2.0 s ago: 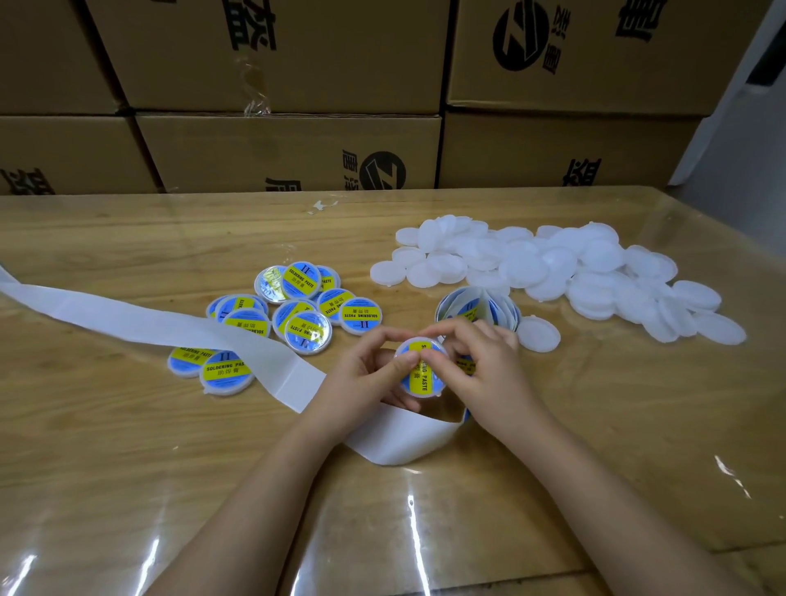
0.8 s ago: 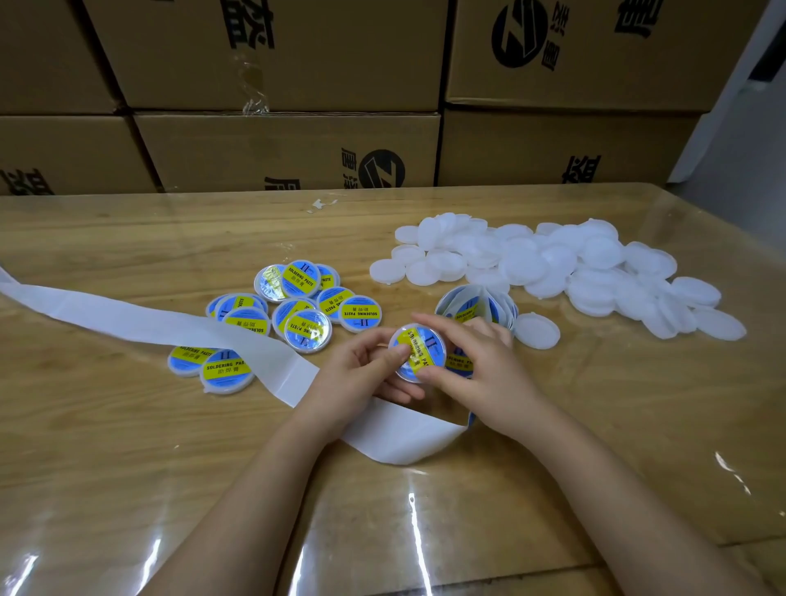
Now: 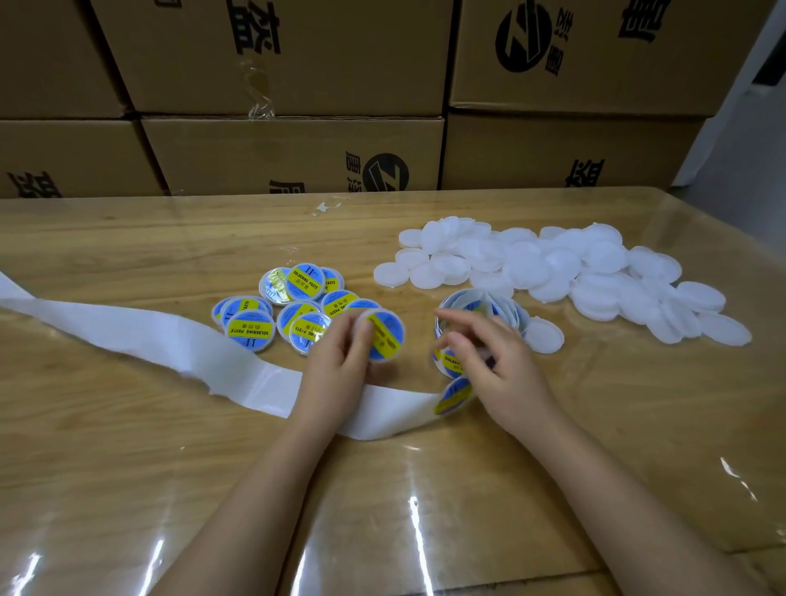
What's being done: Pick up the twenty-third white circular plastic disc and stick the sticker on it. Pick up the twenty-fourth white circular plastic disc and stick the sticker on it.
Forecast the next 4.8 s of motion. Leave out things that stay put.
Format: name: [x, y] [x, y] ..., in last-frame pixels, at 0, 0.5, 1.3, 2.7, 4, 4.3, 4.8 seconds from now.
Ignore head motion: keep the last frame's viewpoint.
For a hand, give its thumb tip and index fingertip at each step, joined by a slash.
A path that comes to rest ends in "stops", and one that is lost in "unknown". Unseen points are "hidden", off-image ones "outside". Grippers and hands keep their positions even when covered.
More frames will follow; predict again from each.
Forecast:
white plastic disc with blue-yellow label: [381, 334] [325, 331] [338, 339] stops
white plastic disc: [542, 335] [539, 332] [554, 315] [389, 329] [405, 324] [408, 329] [420, 345]
sticker roll with trailing white backing strip: [479, 324] [478, 330] [480, 334] [491, 322] [501, 318] [496, 323] [495, 326]
round blue-yellow sticker: [454, 394] [432, 383] [457, 401] [423, 386] [408, 401] [396, 417] [385, 425]
round blue-yellow sticker: hidden [479, 369] [496, 385] [468, 373] hidden hidden hidden
left hand: [369, 320]/[381, 323] [321, 344]/[302, 316] [405, 343]/[410, 345] [380, 338]/[365, 348] [398, 339]/[375, 357] [405, 342]/[380, 357] [399, 372]/[395, 360]
right hand: [450, 334]/[429, 313] [541, 316]/[530, 294] [570, 313]/[569, 305] [469, 330]/[469, 326] [429, 376]/[433, 383] [409, 389]/[404, 393] [398, 394]/[381, 395]

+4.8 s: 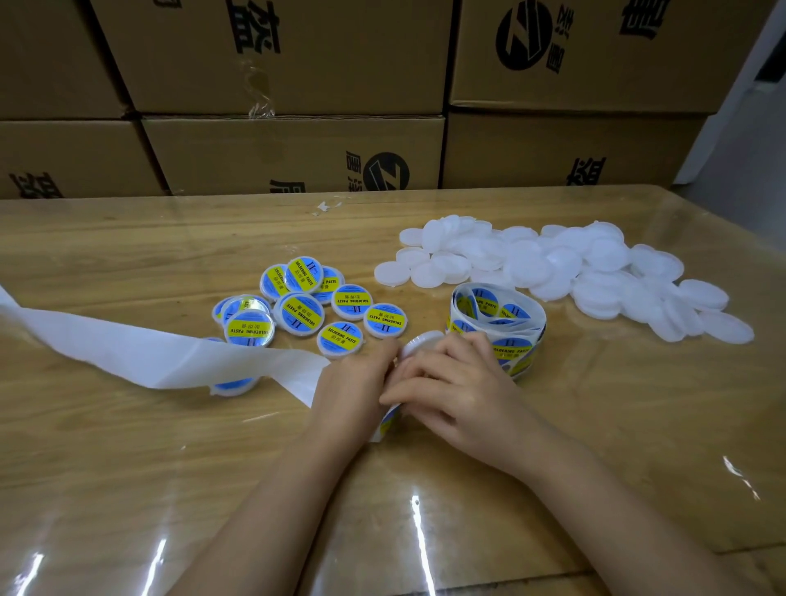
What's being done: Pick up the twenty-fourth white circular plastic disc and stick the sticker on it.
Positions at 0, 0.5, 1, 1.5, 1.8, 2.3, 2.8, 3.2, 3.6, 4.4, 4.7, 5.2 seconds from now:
white plastic disc: [421, 344] [413, 343] [402, 321] [422, 339] [425, 342] [427, 344] [428, 346] [429, 348] [429, 349] [417, 345] [422, 344] [415, 347]
round blue-yellow sticker: [386, 424] [397, 425] [444, 333] [438, 342] [439, 342] [435, 347] [434, 348] [433, 349] [432, 350] [419, 345] [422, 344] [415, 347]
left hand: [400, 371]/[396, 359] [404, 351]/[396, 352] [391, 336]/[394, 349] [413, 355]/[424, 360] [414, 356]/[425, 361] [416, 358]/[428, 362] [417, 360]/[427, 364] [418, 359]/[430, 364] [418, 360]/[431, 365] [405, 352]/[419, 363] [411, 348]/[424, 361] [412, 358]/[421, 344]
right hand: [399, 394]/[382, 394] [394, 398]/[392, 403] [459, 325]/[461, 320] [454, 331]/[451, 321] [454, 332]/[451, 322] [448, 335]/[446, 328] [447, 335]/[444, 329] [447, 337]/[444, 329] [446, 338]/[441, 332] [478, 314]/[462, 306] [438, 345]/[438, 318] [412, 366]/[421, 344]

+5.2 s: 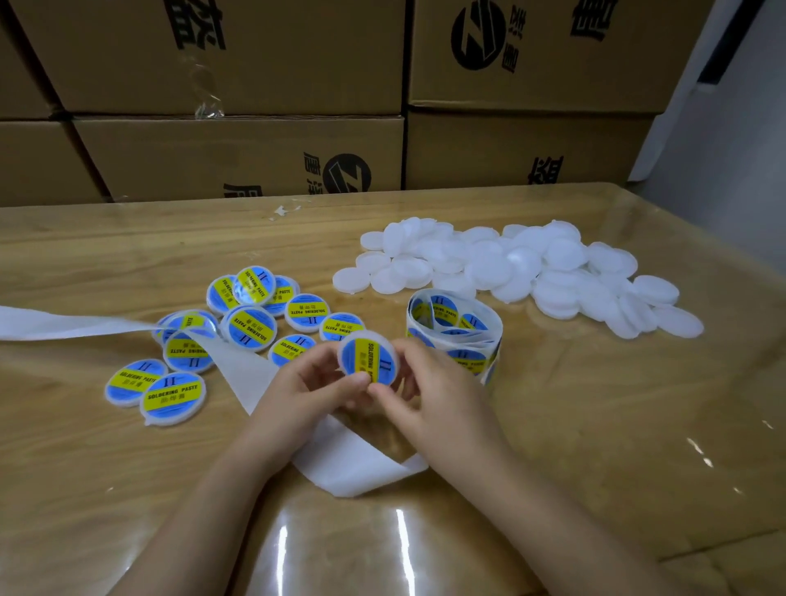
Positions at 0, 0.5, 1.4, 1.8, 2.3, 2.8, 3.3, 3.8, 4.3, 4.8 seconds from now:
white plastic disc: [368, 361] [376, 357] [375, 386] [372, 389] [362, 386] [361, 389] [369, 390] [373, 363] [308, 341] [292, 335]
round blue-yellow sticker: [368, 361] [376, 357] [375, 386] [372, 389] [362, 386] [361, 389] [369, 390] [373, 363] [308, 341] [292, 335]
left hand: [366, 374]/[375, 357] [360, 366]/[384, 356] [376, 361]/[397, 359] [374, 361]/[391, 374] [364, 356]/[383, 371] [370, 352]/[383, 372] [379, 357]/[387, 378] [364, 353]/[380, 350] [294, 348]/[281, 312] [335, 370]/[345, 361]
right hand: [366, 381]/[375, 357] [378, 377]/[377, 313] [380, 364]/[376, 362] [358, 391]/[362, 366] [358, 405]/[354, 349] [383, 382]/[354, 351] [385, 366]/[365, 359] [404, 349]/[387, 328] [524, 292]/[505, 279] [544, 324]/[546, 304]

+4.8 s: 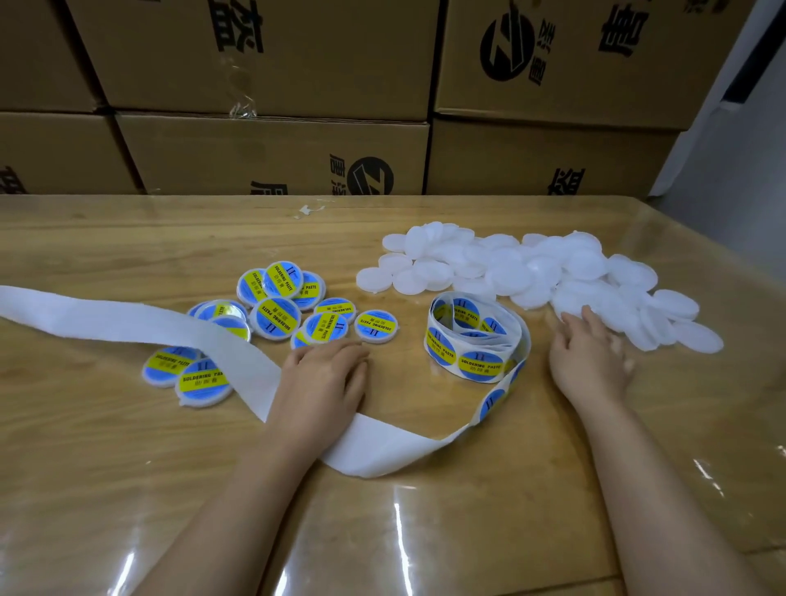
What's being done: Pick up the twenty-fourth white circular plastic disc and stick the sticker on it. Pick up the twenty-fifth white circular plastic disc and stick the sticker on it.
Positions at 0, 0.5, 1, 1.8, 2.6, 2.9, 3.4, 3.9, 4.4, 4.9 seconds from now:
white plastic disc: hidden hidden hidden [543, 283] [413, 351] [407, 354] [369, 341] [382, 341] [373, 338] [389, 355]
sticker roll with trailing white backing strip: [476, 337] [475, 336] [476, 335] [474, 333] [479, 327] [479, 327] [473, 327] [473, 327] [492, 323] [489, 328]
round blue-yellow sticker: [491, 403] [493, 403] [436, 399] [423, 395] [438, 409] [438, 409] [417, 395] [394, 405] [393, 402] [391, 414]
left hand: [358, 365]/[367, 357] [410, 376]/[409, 392] [370, 340]/[364, 349] [381, 340]/[378, 342] [398, 360]/[398, 373] [399, 363]/[392, 376] [376, 348]/[381, 368] [387, 352]/[364, 367] [377, 345]/[359, 360] [391, 357]/[377, 387]
right hand: [562, 331]/[565, 312] [551, 334]/[560, 305] [553, 332]/[557, 304] [540, 299]/[542, 301] [432, 348]/[419, 328] [429, 351]/[421, 323] [434, 379]/[427, 378] [418, 380]/[420, 355] [416, 377]/[427, 360] [405, 401]/[404, 397]

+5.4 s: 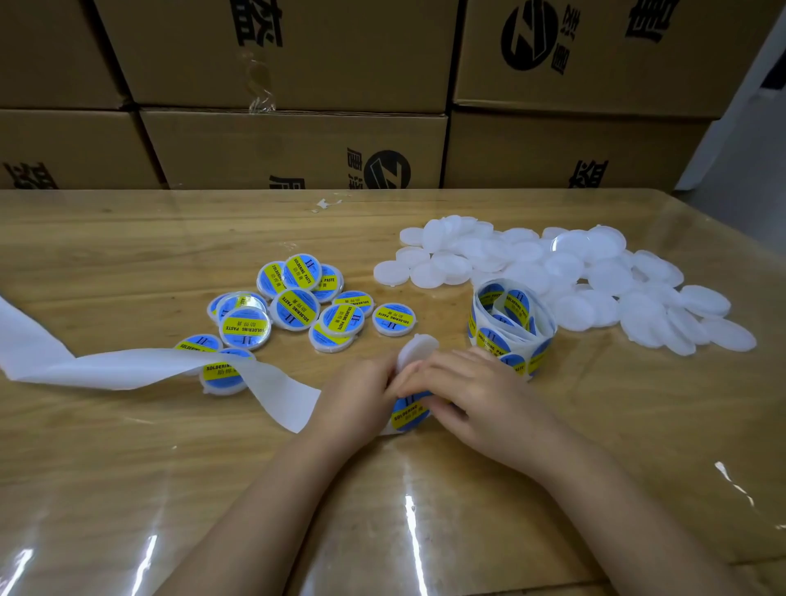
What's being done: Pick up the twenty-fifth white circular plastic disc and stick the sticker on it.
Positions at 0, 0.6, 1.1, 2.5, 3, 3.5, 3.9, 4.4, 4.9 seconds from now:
white plastic disc: [416, 355] [398, 343] [404, 331] [431, 346] [431, 348] [435, 355] [425, 341] [425, 342] [444, 366]
round blue-yellow sticker: [411, 410] [417, 413] [446, 330] [433, 348] [435, 351] [437, 357] [426, 343] [425, 342] [445, 367]
left hand: [412, 367]/[404, 380] [397, 348]/[388, 365] [398, 343]/[406, 347] [418, 361]/[435, 346] [418, 363]/[433, 347] [424, 371]/[436, 359] [411, 355]/[423, 346] [405, 351]/[420, 349] [430, 381]/[440, 373]
right hand: [425, 396]/[388, 392] [417, 390]/[418, 391] [467, 327]/[469, 326] [454, 337]/[456, 341] [454, 339]/[456, 344] [449, 343]/[464, 344] [437, 352]/[452, 330] [452, 346]/[461, 299] [447, 345]/[463, 301]

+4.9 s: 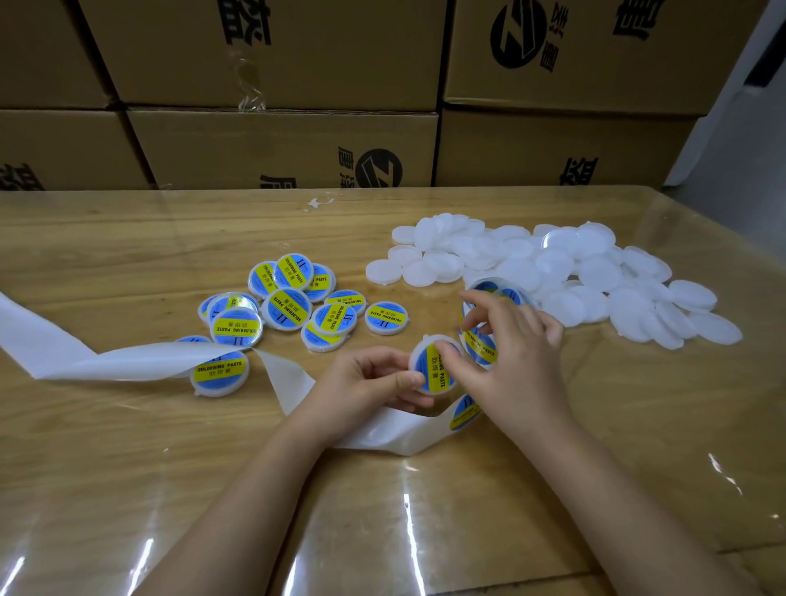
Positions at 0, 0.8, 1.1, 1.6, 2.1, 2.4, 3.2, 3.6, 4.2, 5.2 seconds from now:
white plastic disc: [436, 364] [416, 340] [421, 343] [436, 368] [411, 340] [421, 346] [417, 345] [419, 352] [422, 359] [332, 315]
round blue-yellow sticker: [436, 365] [417, 341] [422, 343] [436, 368] [412, 340] [421, 346] [417, 345] [419, 352] [422, 359] [332, 313]
left hand: [422, 379]/[432, 371] [401, 355]/[411, 361] [407, 364]/[410, 369] [421, 382]/[416, 392] [395, 350]/[395, 365] [413, 367]/[413, 342] [405, 352]/[412, 335] [421, 378]/[421, 335] [408, 356]/[426, 331] [344, 346]/[347, 335]
right hand: [438, 343]/[454, 298] [426, 354]/[448, 297] [414, 361]/[436, 298] [416, 350]/[451, 292] [417, 355]/[442, 289] [425, 338]/[429, 311] [434, 341]/[417, 306] [423, 342]/[422, 314] [434, 342]/[431, 339] [480, 324]/[478, 321]

